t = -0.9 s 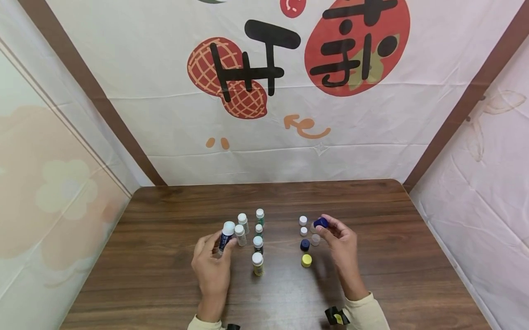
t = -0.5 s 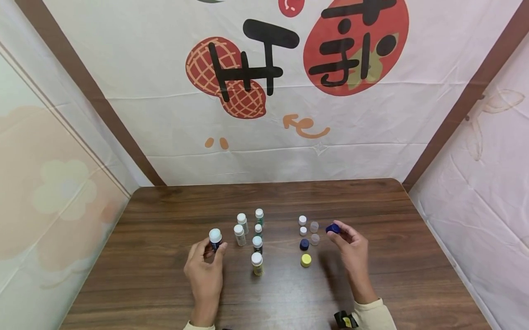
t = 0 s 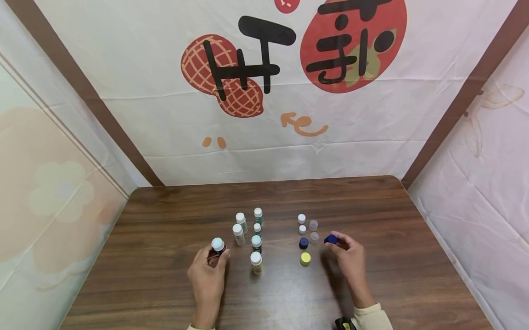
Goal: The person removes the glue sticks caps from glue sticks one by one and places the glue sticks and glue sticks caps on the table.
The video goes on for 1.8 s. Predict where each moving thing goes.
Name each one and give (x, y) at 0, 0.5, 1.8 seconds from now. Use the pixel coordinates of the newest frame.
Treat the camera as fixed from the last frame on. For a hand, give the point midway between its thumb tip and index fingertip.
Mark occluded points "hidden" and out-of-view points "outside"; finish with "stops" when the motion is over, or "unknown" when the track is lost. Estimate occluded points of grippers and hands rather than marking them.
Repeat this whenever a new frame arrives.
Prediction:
dark blue glue stick: (217, 247) (231, 249) (236, 249)
blue glue stick cap: (331, 240) (319, 249) (316, 249)
left hand: (213, 247) (225, 248) (231, 247)
right hand: (317, 239) (307, 247) (303, 250)

